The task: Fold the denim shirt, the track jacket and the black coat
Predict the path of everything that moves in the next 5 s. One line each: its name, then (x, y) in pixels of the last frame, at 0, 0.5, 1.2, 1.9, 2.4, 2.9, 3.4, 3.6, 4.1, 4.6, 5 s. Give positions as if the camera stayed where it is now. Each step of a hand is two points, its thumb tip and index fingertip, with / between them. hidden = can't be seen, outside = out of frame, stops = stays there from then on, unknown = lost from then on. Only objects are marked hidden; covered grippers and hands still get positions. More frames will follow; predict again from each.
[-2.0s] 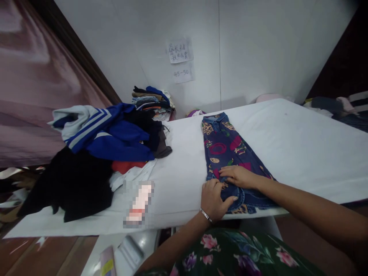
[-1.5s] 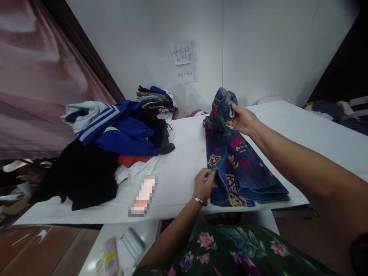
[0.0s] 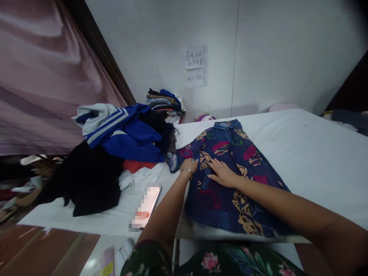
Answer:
patterned denim shirt: (233, 169) (231, 165) (224, 168) (228, 167) (231, 169) (232, 168) stops
left hand: (198, 159)/(194, 161) (194, 152)/(192, 151) (192, 153)/(192, 152) (192, 153)/(192, 152) (194, 156)/(191, 153) (175, 158)/(170, 157) (168, 161)/(163, 159) (165, 160)/(161, 157) (168, 158)/(160, 152) (195, 186)/(190, 184) (193, 185)/(189, 189)
right hand: (208, 176)/(207, 163) (206, 169)/(205, 160) (207, 144)/(211, 139) (202, 173)/(200, 164) (224, 210)/(216, 191) (219, 219)/(212, 200) (218, 219)/(211, 199) unknown

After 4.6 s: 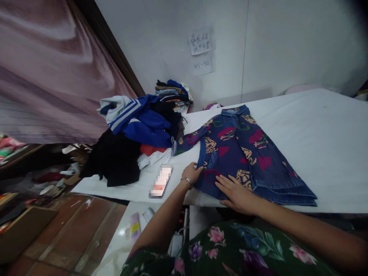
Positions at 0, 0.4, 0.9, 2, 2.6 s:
patterned denim shirt: (239, 152) (238, 152) (235, 150) (229, 148) (232, 148)
left hand: (201, 167)/(197, 165) (199, 166)/(196, 169) (184, 149)/(181, 148) (188, 107)/(188, 107) (204, 154)/(201, 148)
right hand: (222, 203)/(214, 185) (225, 198)/(216, 179) (209, 167)/(208, 156) (200, 101)/(196, 106) (222, 76)/(220, 75)

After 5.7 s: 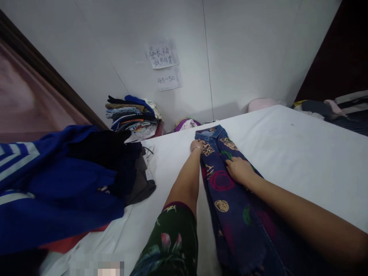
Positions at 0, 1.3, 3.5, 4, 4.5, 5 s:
patterned denim shirt: (230, 188) (237, 197) (282, 191) (305, 216) (313, 225) (313, 224)
left hand: (203, 141)/(202, 143) (209, 193)/(201, 184) (204, 189)/(204, 181) (197, 227)/(197, 225) (207, 254)/(213, 245) (214, 230)/(213, 224)
right hand: (225, 165)/(225, 162) (220, 166)/(218, 157) unknown

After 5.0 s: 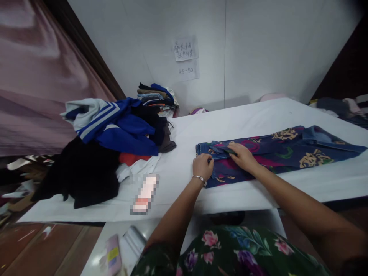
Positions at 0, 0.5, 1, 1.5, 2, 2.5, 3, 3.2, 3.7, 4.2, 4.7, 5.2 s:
patterned denim shirt: (270, 155) (267, 152) (266, 151) (265, 153) (261, 154) (258, 154) (258, 156) stops
left hand: (212, 161)/(212, 159) (214, 153)/(217, 153) (210, 156)/(213, 152) (215, 144)/(213, 141) (213, 144)/(211, 145) (212, 143)/(212, 143) (211, 143)/(211, 143) (212, 143)/(212, 143) (212, 141)/(212, 142) (211, 141)/(211, 141) (209, 144)/(209, 145) (209, 144)/(209, 145)
right hand: (230, 154)/(225, 149) (227, 153)/(223, 154) (231, 149)/(228, 147) (231, 153)/(230, 147) (231, 153)/(230, 146) (262, 132)/(263, 131) (282, 140)/(283, 142) (275, 132)/(278, 132) (284, 135)/(281, 135) (285, 132)/(286, 134) (277, 134)/(277, 134) (287, 145)/(282, 144)

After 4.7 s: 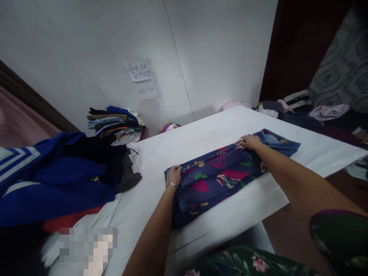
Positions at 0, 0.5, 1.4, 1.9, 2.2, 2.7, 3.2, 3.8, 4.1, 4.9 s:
left hand: (180, 168)/(181, 168) (180, 167)/(181, 167) (187, 162)/(185, 161) (239, 161)/(239, 159) (239, 159)/(240, 160) (242, 167)/(242, 169) (220, 161)/(213, 154) (219, 163)/(212, 157) (220, 164)/(212, 157) (173, 196)/(173, 188)
right hand: (240, 143)/(240, 141) (249, 152)/(246, 152) (255, 141)/(251, 141) unknown

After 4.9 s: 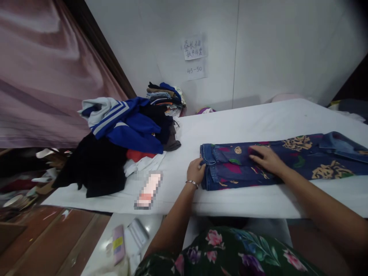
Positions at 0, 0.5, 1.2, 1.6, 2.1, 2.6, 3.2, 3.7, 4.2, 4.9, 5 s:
patterned denim shirt: (275, 161) (278, 161) (278, 162) (277, 163) (276, 163) (271, 162) (260, 161) stops
left hand: (205, 164)/(206, 158) (212, 160)/(215, 159) (205, 167)/(205, 166) (208, 157)/(202, 158) (209, 154)/(206, 151) (209, 155)/(204, 147) (219, 162)/(218, 153) stops
right hand: (252, 156)/(249, 147) (235, 161)/(229, 155) (238, 169)/(232, 165) (237, 169)/(231, 164) (233, 168)/(227, 163) (226, 175)/(223, 167) (258, 161)/(259, 151) (276, 144)/(281, 140) (289, 142)/(296, 140) (322, 150)/(329, 148) (335, 147)/(336, 145)

